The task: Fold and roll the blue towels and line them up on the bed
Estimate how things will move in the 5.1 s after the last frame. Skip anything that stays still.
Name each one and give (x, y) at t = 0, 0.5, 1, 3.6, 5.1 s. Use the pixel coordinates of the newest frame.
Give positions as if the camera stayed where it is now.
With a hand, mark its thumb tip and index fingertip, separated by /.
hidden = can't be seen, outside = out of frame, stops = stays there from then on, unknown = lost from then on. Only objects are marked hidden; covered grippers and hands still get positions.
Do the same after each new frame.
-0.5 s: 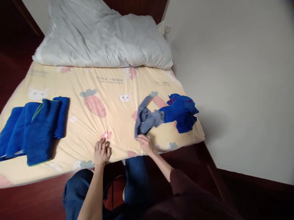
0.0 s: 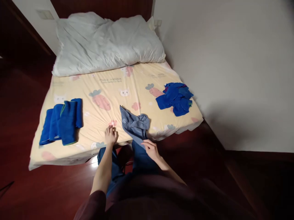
gray-blue towel with white lettering: (135, 125) (138, 146) (135, 162) (101, 195) (120, 159)
left hand: (115, 132)/(115, 128) (135, 169)/(142, 167) (126, 186)/(128, 186) unknown
right hand: (145, 145)/(140, 146) (139, 171)/(134, 175) (140, 190)/(137, 193) (150, 179)/(154, 182) (174, 121)/(175, 123)

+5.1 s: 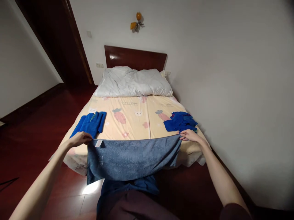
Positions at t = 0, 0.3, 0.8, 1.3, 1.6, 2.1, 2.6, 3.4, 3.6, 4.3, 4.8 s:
gray-blue towel with white lettering: (131, 158) (138, 125) (136, 121) (137, 130) (137, 132) (137, 132) (136, 133) stops
left hand: (92, 139)/(92, 140) (97, 111)/(99, 111) (102, 128)/(104, 128) (105, 143)/(106, 143) (101, 147)/(103, 146) (115, 146)/(117, 146) (109, 150)/(111, 151) (121, 134)/(120, 128) stops
right hand: (178, 134)/(180, 136) (181, 115)/(178, 115) (172, 129)/(169, 128) (172, 144)/(169, 143) (173, 147)/(170, 146) (156, 146)/(153, 145) (154, 147)/(152, 147) (151, 126)/(152, 123) (154, 124)/(155, 122) (164, 121)/(164, 121) (158, 128)/(158, 126)

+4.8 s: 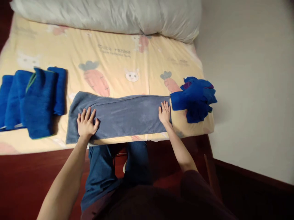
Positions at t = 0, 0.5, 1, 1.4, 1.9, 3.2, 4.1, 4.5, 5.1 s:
left hand: (98, 120)/(95, 109) (96, 120)/(95, 110) (86, 102)/(89, 98) unknown
right hand: (159, 107)/(160, 102) (141, 118)/(144, 110) (142, 119)/(144, 111) (142, 118)/(145, 110) (143, 118)/(145, 110) (158, 100)/(159, 92) (165, 95)/(169, 91) (160, 96)/(164, 92) (158, 98)/(162, 93)

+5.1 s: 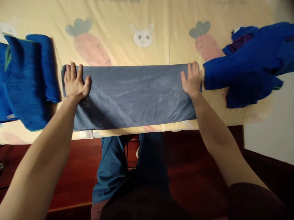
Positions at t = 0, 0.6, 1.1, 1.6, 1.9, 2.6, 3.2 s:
gray-blue towel with white lettering: (134, 97) (135, 98) (140, 104) (138, 102) (136, 102) (137, 108) (137, 108)
left hand: (94, 78)/(83, 66) (90, 104)/(79, 93) (87, 116)/(85, 104) (85, 82)/(70, 69) (93, 108)/(78, 92) (139, 148)/(139, 140) (140, 130)/(143, 125)
right hand: (183, 73)/(189, 65) (192, 104)/(197, 93) (148, 161)/(144, 154) (148, 150)/(154, 137) (149, 148)/(151, 137) (150, 152)/(152, 141) (151, 154)/(151, 143)

